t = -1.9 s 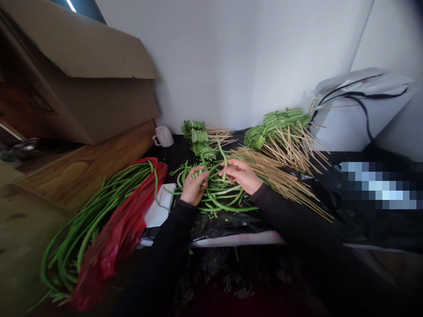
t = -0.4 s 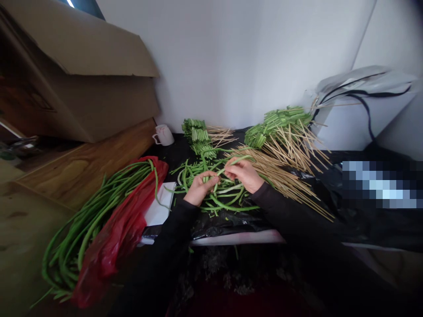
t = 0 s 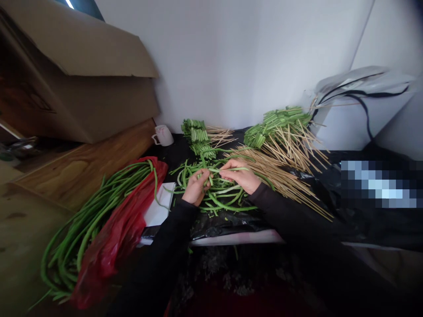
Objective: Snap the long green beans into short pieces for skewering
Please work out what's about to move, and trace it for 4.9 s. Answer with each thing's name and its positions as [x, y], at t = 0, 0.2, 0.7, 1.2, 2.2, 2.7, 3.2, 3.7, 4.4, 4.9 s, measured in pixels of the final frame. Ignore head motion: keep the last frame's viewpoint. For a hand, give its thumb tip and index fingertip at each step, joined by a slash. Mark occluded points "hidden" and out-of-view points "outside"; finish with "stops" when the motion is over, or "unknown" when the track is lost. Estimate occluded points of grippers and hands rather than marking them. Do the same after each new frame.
long green bean: [231, 170] [225, 176] [226, 169] [225, 167] [224, 173] [219, 174] [216, 176] [214, 178] hidden hidden
left hand: [211, 171]/[208, 175] [207, 168]/[205, 174] [220, 178]/[216, 179] [222, 181]/[219, 184] [203, 168]/[200, 173] [218, 176]/[216, 182] [220, 178]/[217, 182] [214, 173]/[213, 176] [199, 165]/[199, 167] [201, 166]/[200, 168]
right hand: [219, 174]/[221, 174] [216, 181]/[217, 180] [218, 176]/[218, 177] [223, 168]/[226, 173] [224, 173]/[222, 172] [220, 177]/[217, 176] [222, 177]/[220, 183] [221, 173]/[219, 181] [221, 178]/[226, 178] [254, 148]/[248, 158]

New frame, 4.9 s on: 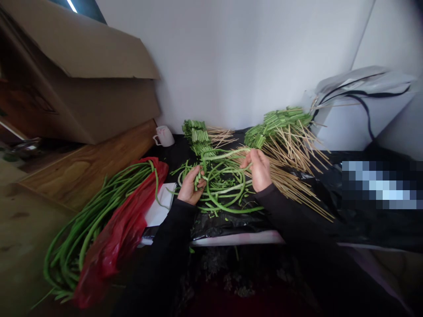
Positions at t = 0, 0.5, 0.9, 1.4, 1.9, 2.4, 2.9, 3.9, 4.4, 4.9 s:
long pale green bean: [235, 152] [250, 158] [231, 158] [214, 129] [250, 126] [222, 167] [236, 162] [231, 163] [232, 159] [224, 162]
left hand: [201, 166]/[201, 168] [210, 170]/[211, 161] [216, 175]/[222, 167] [224, 182]/[226, 175] [223, 182]/[225, 181] [221, 178]/[222, 178] [216, 174]/[219, 173] [221, 179]/[223, 177] [217, 179]/[217, 184] [203, 171]/[203, 176]
right hand: [254, 149]/[248, 159] [252, 148]/[248, 157] [230, 162]/[234, 167] [222, 138]/[220, 146] [257, 107]/[249, 113] [221, 172]/[226, 168] [238, 158]/[239, 154] [231, 164]/[230, 162] [228, 165]/[230, 165] [221, 174]/[223, 173]

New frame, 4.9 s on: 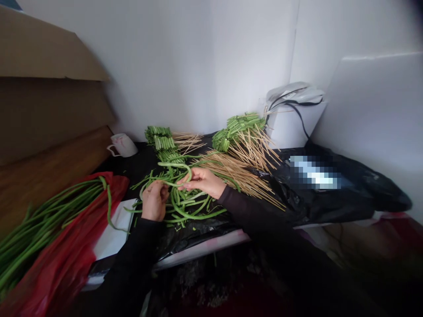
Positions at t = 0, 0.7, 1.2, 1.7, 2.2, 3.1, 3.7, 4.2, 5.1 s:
long pale green bean: [188, 171] [206, 161] [196, 167] [189, 168] [193, 177] [194, 168] [194, 168] [197, 168] [205, 170]
left hand: [167, 183]/[167, 189] [180, 185]/[182, 186] [176, 184]/[182, 182] [182, 186]/[184, 190] [189, 190]/[191, 187] [182, 185]/[182, 188] [163, 178]/[171, 184] [187, 189]/[184, 190] [185, 188]/[185, 187]
right hand: [184, 185]/[186, 182] [202, 168]/[202, 166] [191, 179]/[193, 178] [200, 166]/[200, 167] [191, 174]/[192, 179] [189, 177]/[197, 177] [191, 179]/[196, 177] [194, 173]/[198, 174] [188, 180]/[192, 179]

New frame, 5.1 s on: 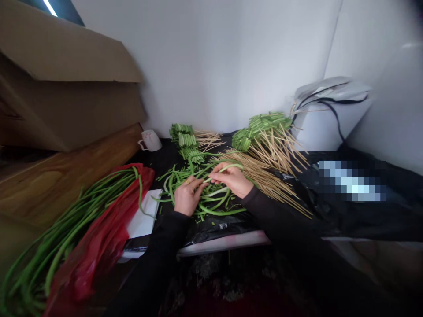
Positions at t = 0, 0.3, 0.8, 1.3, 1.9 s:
left hand: [206, 183]/[206, 182] [207, 183]/[206, 181] [208, 177]/[208, 179] [209, 176]/[210, 180] [178, 158]/[180, 163]
right hand: [211, 175]/[214, 175] [206, 183]/[207, 180] [204, 177]/[208, 176] [207, 172]/[210, 175] [210, 172]/[212, 177]

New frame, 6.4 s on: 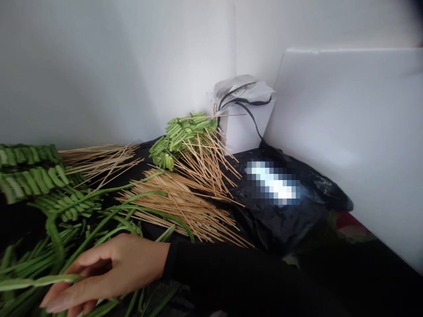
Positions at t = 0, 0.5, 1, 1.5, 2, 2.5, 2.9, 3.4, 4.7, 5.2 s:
long pale green bean: [33, 283] [30, 245] [99, 227] [119, 230] [127, 221] [99, 249] [83, 228] [87, 254] outside [92, 276]
right hand: [49, 314]/[59, 304] [116, 204]/[106, 194] [65, 270]/[67, 267] [56, 273]/[65, 275] [65, 256]/[83, 253] [53, 289]/[57, 302] [60, 287]/[81, 293] [83, 280]/[89, 286] [31, 310]/[41, 279] [80, 256]/[90, 251]

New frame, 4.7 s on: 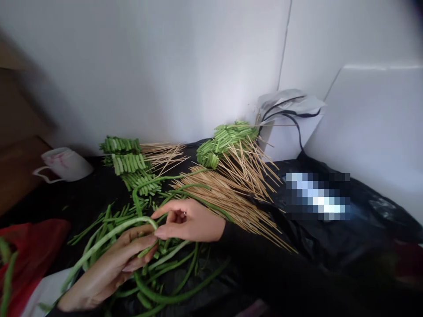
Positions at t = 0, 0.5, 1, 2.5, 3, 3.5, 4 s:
long pale green bean: [119, 229] [170, 232] [199, 227] [205, 209] [198, 201] [182, 202] [181, 207]
left hand: [160, 235]/[156, 246] [167, 236]/[165, 240] [170, 234]/[168, 231] [125, 211]/[127, 216] [137, 209]/[147, 211] unknown
right hand: [152, 237]/[150, 222] [165, 216]/[170, 214] [161, 220]/[167, 221] [165, 203]/[176, 206] [153, 216]/[169, 217] [159, 215]/[170, 212] [161, 219]/[167, 218]

